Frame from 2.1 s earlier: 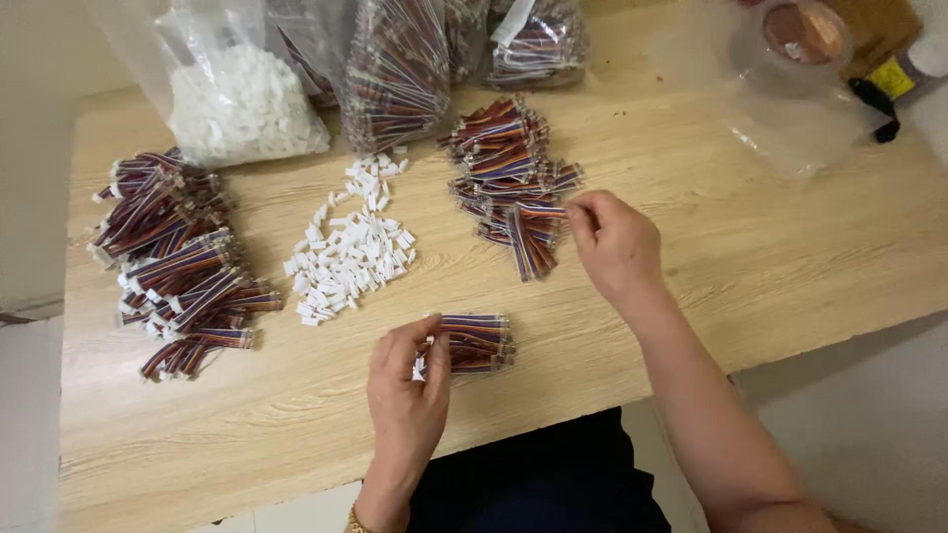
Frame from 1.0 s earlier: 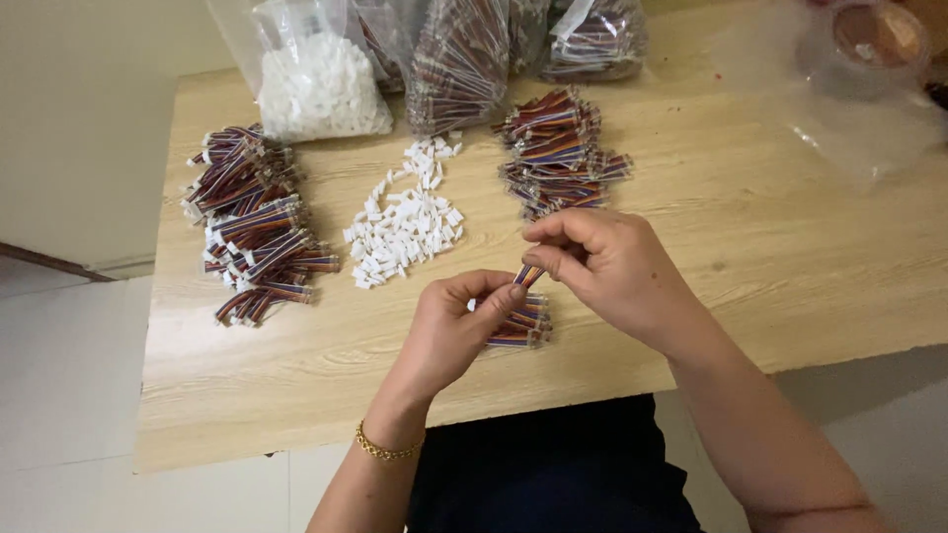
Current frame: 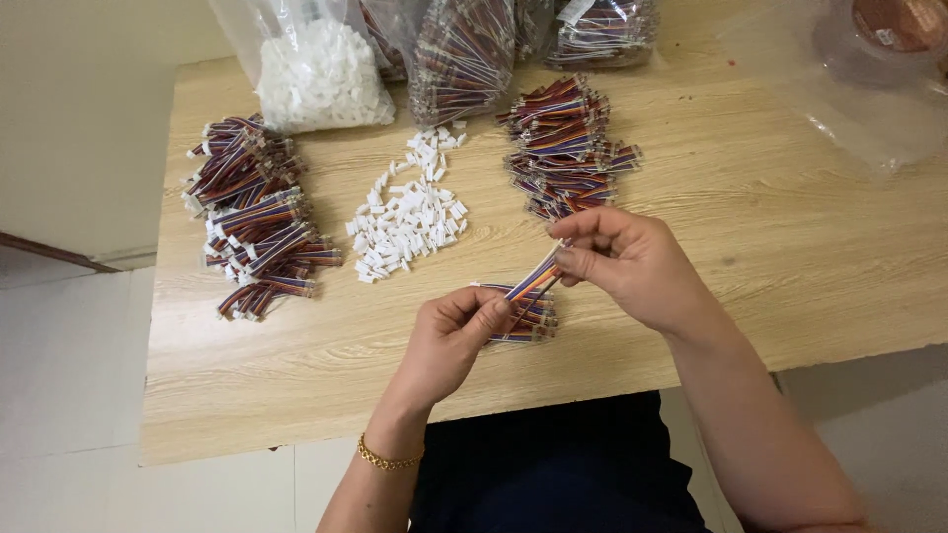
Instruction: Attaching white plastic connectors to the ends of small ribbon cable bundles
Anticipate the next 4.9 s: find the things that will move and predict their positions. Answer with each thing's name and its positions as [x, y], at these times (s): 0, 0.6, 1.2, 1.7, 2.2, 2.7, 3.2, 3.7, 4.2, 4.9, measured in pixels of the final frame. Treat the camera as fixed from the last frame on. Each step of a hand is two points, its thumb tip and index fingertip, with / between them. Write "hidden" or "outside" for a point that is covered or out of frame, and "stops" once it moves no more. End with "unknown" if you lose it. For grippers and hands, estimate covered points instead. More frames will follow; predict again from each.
short multicolored ribbon cable: [535, 280] [528, 303] [521, 312] [532, 241] [535, 240] [516, 286] [523, 302] stops
left hand: [509, 301]/[517, 308] [524, 310]/[527, 311] [511, 317]/[517, 319] [473, 229]/[457, 225] [481, 230]/[479, 227] [471, 283]/[481, 272] [477, 293]/[491, 282] stops
right hand: [557, 260]/[555, 232] [528, 297]/[535, 302] [522, 313]/[532, 319] [521, 245]/[521, 251] [517, 238]/[519, 249] [511, 293]/[519, 301] [515, 310]/[521, 319] [516, 312]/[521, 324] [520, 304]/[525, 311] [517, 300]/[525, 312]

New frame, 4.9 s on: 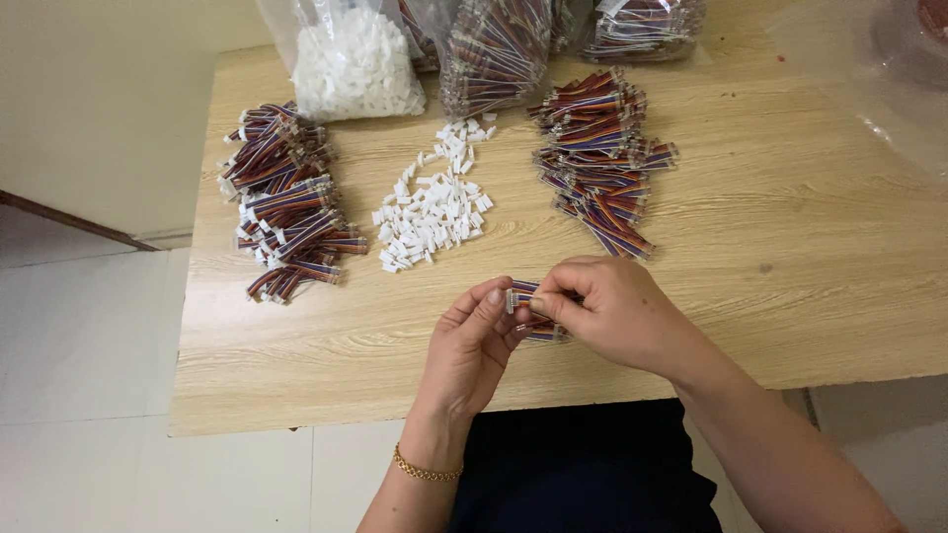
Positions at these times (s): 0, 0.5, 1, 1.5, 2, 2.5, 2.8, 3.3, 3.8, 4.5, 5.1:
left hand: [497, 294]/[508, 282] [498, 295]/[507, 281] [499, 297]/[508, 282] [504, 296]/[511, 283] [510, 295]/[516, 281] [503, 298]/[508, 284] [505, 300]/[512, 288] [510, 301]/[515, 293] [514, 303]/[519, 291] [514, 301]/[517, 289] [508, 308]/[513, 295]

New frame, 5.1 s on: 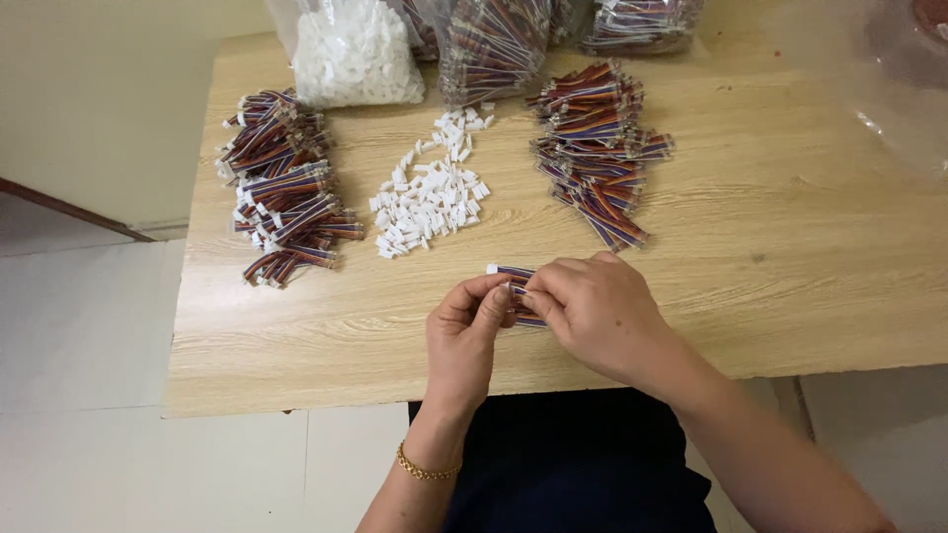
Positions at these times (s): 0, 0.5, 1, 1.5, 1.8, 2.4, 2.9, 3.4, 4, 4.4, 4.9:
short multicolored ribbon cable: [526, 292] [527, 293] [531, 296] [526, 296] [523, 287] [526, 262] [526, 264] [512, 270] stops
small white plastic connector: [508, 287] [510, 289] [517, 294] [512, 296] [510, 287] [489, 258] [488, 259] [475, 264] [469, 269] [479, 263] [490, 272]
left hand: [504, 289]/[509, 277] [509, 290]/[514, 281] [514, 294]/[517, 286] [509, 294]/[512, 286] [507, 288]/[512, 283] [479, 276]/[494, 277] [487, 280]/[495, 283] [519, 295]/[520, 294] [528, 292]/[526, 297] [489, 286]/[489, 290] [509, 294]/[511, 291]
right hand: [531, 297]/[540, 302] [535, 293]/[544, 305] [537, 294]/[545, 301] [530, 294]/[539, 307] [528, 285]/[536, 293] [553, 263]/[556, 280] [559, 266]/[559, 282] [549, 276]/[550, 286] [538, 286]/[543, 297] [551, 283]/[550, 290] [522, 290]/[520, 297]

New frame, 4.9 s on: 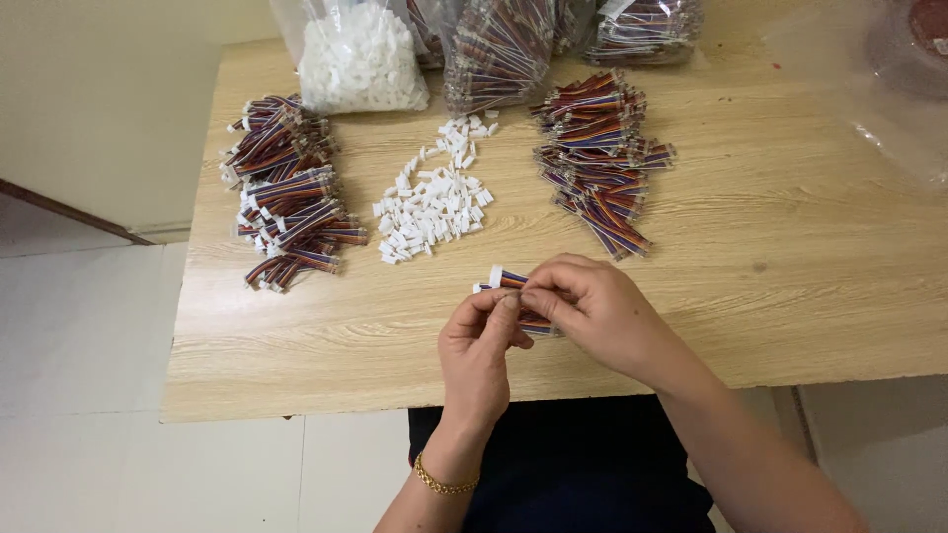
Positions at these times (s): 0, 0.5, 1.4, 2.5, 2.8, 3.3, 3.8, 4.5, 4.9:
short multicolored ribbon cable: [520, 281] [521, 284] [527, 299] [538, 305] [540, 305] [535, 306] [535, 306] [532, 301] [530, 298]
small white plastic connector: [495, 277] [504, 282] [501, 291] [514, 306] [516, 305] [511, 305] [513, 305] [511, 301] [510, 298]
right hand: [527, 296]/[525, 302] [523, 297]/[527, 305] [528, 321]/[543, 334] [536, 316]/[551, 320] [539, 315]/[555, 321] [535, 315]/[554, 321] [539, 316]/[556, 321] [531, 305]/[549, 317] [530, 303]/[547, 313]

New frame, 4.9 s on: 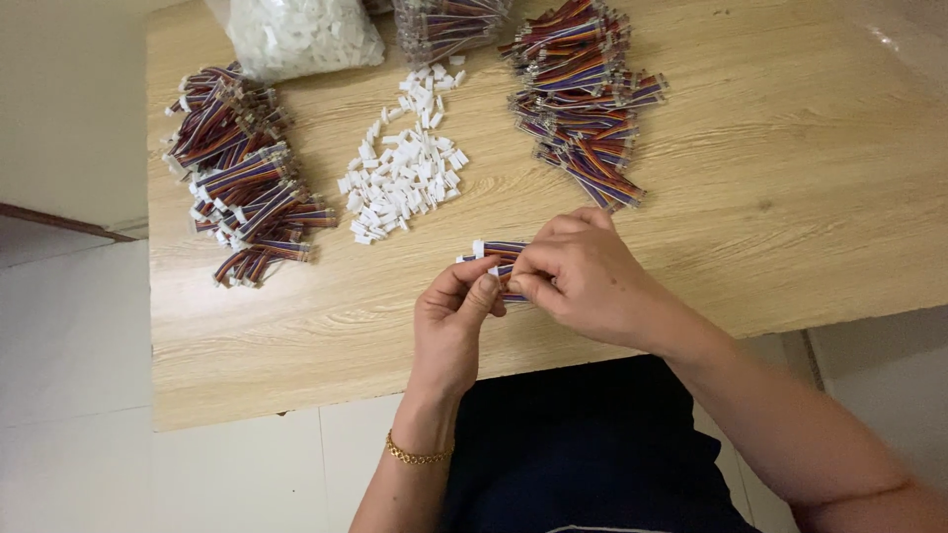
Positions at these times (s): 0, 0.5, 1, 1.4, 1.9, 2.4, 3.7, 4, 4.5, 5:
short multicolored ribbon cable: [512, 274] [511, 269] [507, 276] [509, 266] [518, 243] [516, 231] stops
small white plastic connector: [493, 272] [492, 269] [491, 276] [489, 267] [480, 249] hidden [480, 249] hidden hidden hidden
short multicolored ribbon cable: hidden hidden hidden hidden [601, 184] [634, 150] [626, 101] [588, 181] [549, 231] [541, 233]
left hand: [494, 274]/[497, 255] [493, 275]/[495, 256] [493, 281]/[494, 263] [489, 273]/[488, 256] [467, 266]/[463, 250] [496, 233]/[491, 204] [608, 177]/[607, 173] [573, 190]/[564, 161] [548, 251]/[552, 253] [538, 252]/[542, 252]
right hand: [514, 279]/[534, 287] [515, 279]/[525, 286] [511, 280]/[521, 287] [510, 279]/[512, 280] [624, 211]/[628, 186] [678, 139]/[674, 131] [698, 82]/[681, 72] [612, 151]/[602, 146] [558, 192]/[540, 193] [544, 199]/[531, 204]

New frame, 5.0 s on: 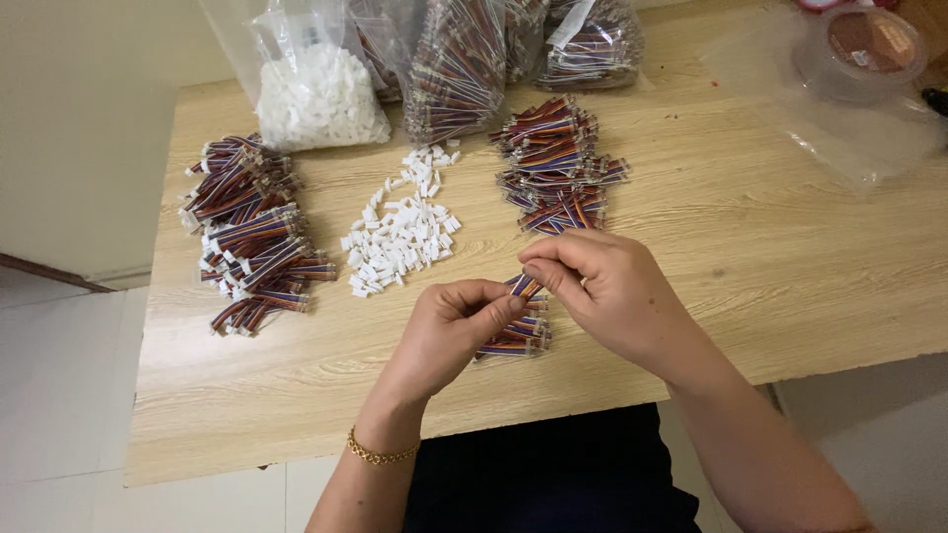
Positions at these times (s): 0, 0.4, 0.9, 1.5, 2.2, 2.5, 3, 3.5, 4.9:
short multicolored ribbon cable: [524, 287] [530, 287] [535, 288] [519, 302] [532, 297] [534, 297] [539, 300] [530, 301] [518, 296]
left hand: [522, 304]/[525, 304] [527, 301]/[533, 307] [509, 311]/[515, 316] [514, 309]/[517, 299] [516, 296]/[521, 294] [513, 298]/[513, 304] [506, 296]/[513, 302] [497, 300]/[502, 303] [420, 294]/[421, 284]
right hand: [527, 257]/[516, 262] [546, 259]/[529, 261] [560, 256]/[542, 235] [527, 296]/[531, 310] [525, 295]/[526, 303] [519, 298]/[517, 309] [521, 302]/[522, 311] [518, 308]/[515, 316] [506, 303]/[508, 311]

